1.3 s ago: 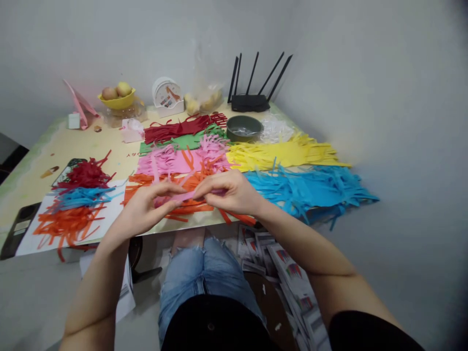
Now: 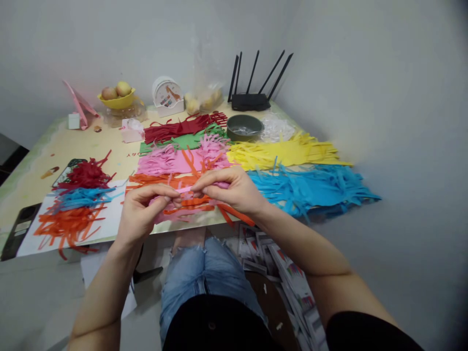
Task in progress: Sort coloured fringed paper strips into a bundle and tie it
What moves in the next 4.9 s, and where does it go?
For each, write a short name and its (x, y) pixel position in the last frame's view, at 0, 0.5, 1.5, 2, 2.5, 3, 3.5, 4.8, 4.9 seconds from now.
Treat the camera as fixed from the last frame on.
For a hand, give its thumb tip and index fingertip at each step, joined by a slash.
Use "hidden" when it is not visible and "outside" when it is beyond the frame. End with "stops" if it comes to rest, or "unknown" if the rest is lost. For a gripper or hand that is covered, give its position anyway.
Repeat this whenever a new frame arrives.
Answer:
pink fringed paper strip: (184, 191) (185, 198) (189, 172) (189, 171) (189, 171) (189, 170) (178, 187) (182, 189) (179, 195)
small clear tie: hidden hidden hidden hidden hidden (211, 128) (191, 157) (176, 177) (175, 180)
left hand: (173, 196)/(178, 197) (182, 200)/(185, 200) (182, 177)/(186, 174) unknown
right hand: (201, 192)/(190, 193) (203, 198)/(188, 205) (184, 176)/(181, 173) (236, 113)/(235, 116) (231, 131)/(236, 127) (213, 128)/(212, 127) (192, 161)/(191, 160) (178, 178)/(178, 177) (175, 183)/(175, 182)

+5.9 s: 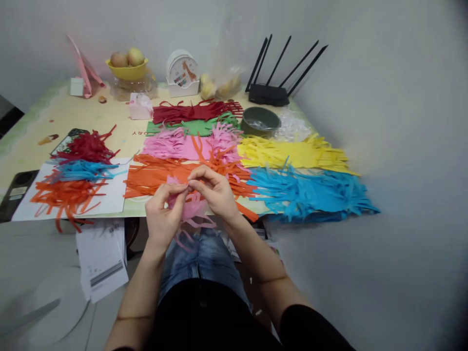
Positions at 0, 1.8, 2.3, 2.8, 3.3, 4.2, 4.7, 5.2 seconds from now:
pink fringed paper strip: (192, 207) (69, 147) (76, 143) stops
pink fringed paper strip: (192, 146) (192, 146) (192, 146) (195, 143) (201, 143) (194, 140) (175, 125) (49, 74)
left hand: (186, 191)/(186, 191) (117, 144)/(115, 143) (190, 158)/(192, 157) (195, 156)/(195, 153) (198, 154)/(197, 151) (191, 135)/(191, 136) (151, 119)/(152, 120) (44, 73)/(37, 62)
right hand: (187, 184)/(190, 183) (204, 149)/(200, 150) (219, 151)/(220, 152) (206, 154)/(201, 151) (214, 150)/(211, 151) (192, 156)/(189, 151) unknown

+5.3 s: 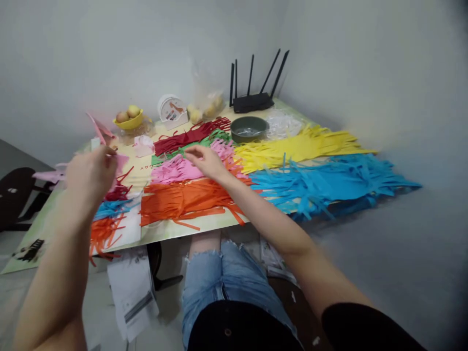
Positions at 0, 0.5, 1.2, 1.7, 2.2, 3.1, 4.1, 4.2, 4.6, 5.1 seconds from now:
pink fringed paper strip: (62, 174) (174, 196) (181, 176) (191, 176) (191, 191) (192, 188) (192, 187) (193, 184) (189, 187) (190, 191)
left hand: (110, 161)/(110, 156) (164, 188)/(162, 186) (180, 186)/(171, 163) (186, 180)/(179, 177) (166, 193)/(169, 193) (180, 195)/(175, 195) (181, 195)/(171, 195) (181, 194)/(173, 186) (174, 194)/(174, 187) (179, 198)/(174, 198)
right hand: (186, 156)/(183, 154) (181, 179)/(174, 179) (211, 171)/(209, 176) (204, 176)/(207, 175) (222, 179)/(210, 181) (213, 183)/(210, 181) (208, 184)/(202, 175) (209, 182)/(202, 176) (208, 185)/(199, 184) (207, 190)/(198, 186)

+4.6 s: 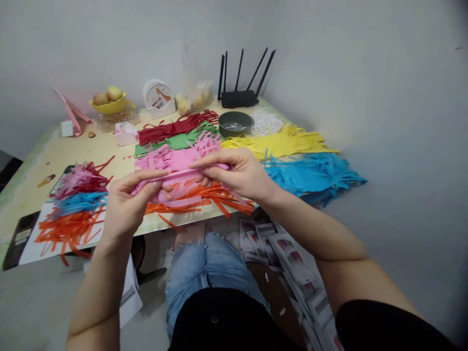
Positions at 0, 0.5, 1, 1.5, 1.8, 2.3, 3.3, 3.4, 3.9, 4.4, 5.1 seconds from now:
pink fringed paper strip: (180, 175) (180, 179) (181, 178) (185, 183) (186, 188) (181, 184) (163, 174) (167, 173) (172, 183) (171, 188) (171, 179)
small clear tie: hidden hidden hidden hidden hidden hidden hidden hidden hidden (235, 121) (176, 162)
left hand: (163, 182)/(164, 175) (168, 187)/(162, 187) (168, 185)/(165, 184) (167, 195)/(176, 198) (183, 193)/(183, 195) (170, 186)/(176, 182) (134, 155)/(140, 157) (144, 155)/(148, 158) (160, 164)/(159, 162) (160, 168)/(155, 169) (171, 166)/(172, 166)
right hand: (200, 173)/(190, 172) (198, 178)/(189, 174) (197, 176)/(191, 175) (204, 180)/(194, 183) (203, 189)/(191, 195) (179, 187)/(182, 190) (222, 125)/(228, 123) (222, 130)/(226, 127) (225, 126)/(228, 124) (237, 121)/(235, 120) (183, 164)/(180, 153)

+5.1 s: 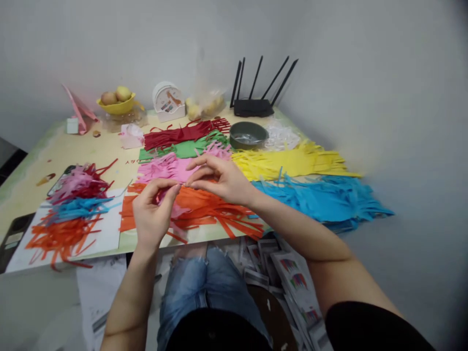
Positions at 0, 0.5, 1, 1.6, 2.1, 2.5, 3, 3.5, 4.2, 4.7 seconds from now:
pink fringed paper strip: (175, 203) (164, 226) (163, 236) (168, 236) (167, 243) (163, 241) (11, 153) hidden hidden hidden
yellow fringed paper strip: (292, 162) (292, 162) (292, 162) (292, 162) (292, 162) (292, 162) (292, 162) (292, 162) (290, 151) (300, 147)
small clear tie: (184, 184) (174, 208) (172, 213) (169, 214) hidden hidden hidden hidden hidden hidden
left hand: (177, 187)/(178, 187) (173, 210)/(174, 210) (172, 214)/(171, 214) (169, 218)/(168, 215) (175, 224)/(164, 216) (164, 221)/(157, 219) (70, 156)/(74, 156) unknown
right hand: (191, 188)/(188, 173) (178, 212)/(174, 196) (176, 214)/(170, 201) (168, 218)/(168, 199) (167, 222)/(169, 223) (163, 210)/(168, 213) (189, 169)/(186, 169) (299, 160)/(293, 160) (311, 162)/(305, 162) (312, 155)/(306, 157)

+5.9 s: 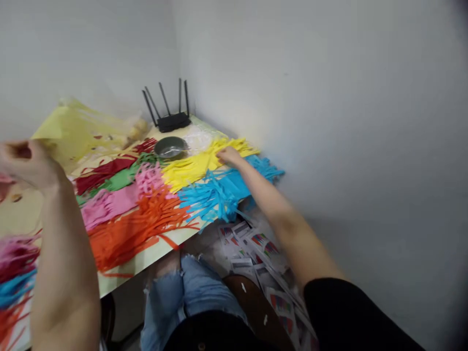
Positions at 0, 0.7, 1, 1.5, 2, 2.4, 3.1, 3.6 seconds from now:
yellow fringed paper strip: (165, 164) (57, 298) (25, 329) (17, 338) (23, 329) (38, 315) (38, 317) (17, 336)
right hand: (214, 154)/(217, 157) (96, 241)/(90, 240) (88, 266)/(87, 259) (110, 256)/(95, 269) (85, 273)/(77, 268) (94, 272)/(102, 263) (89, 281)/(93, 266) (87, 284)/(83, 285)

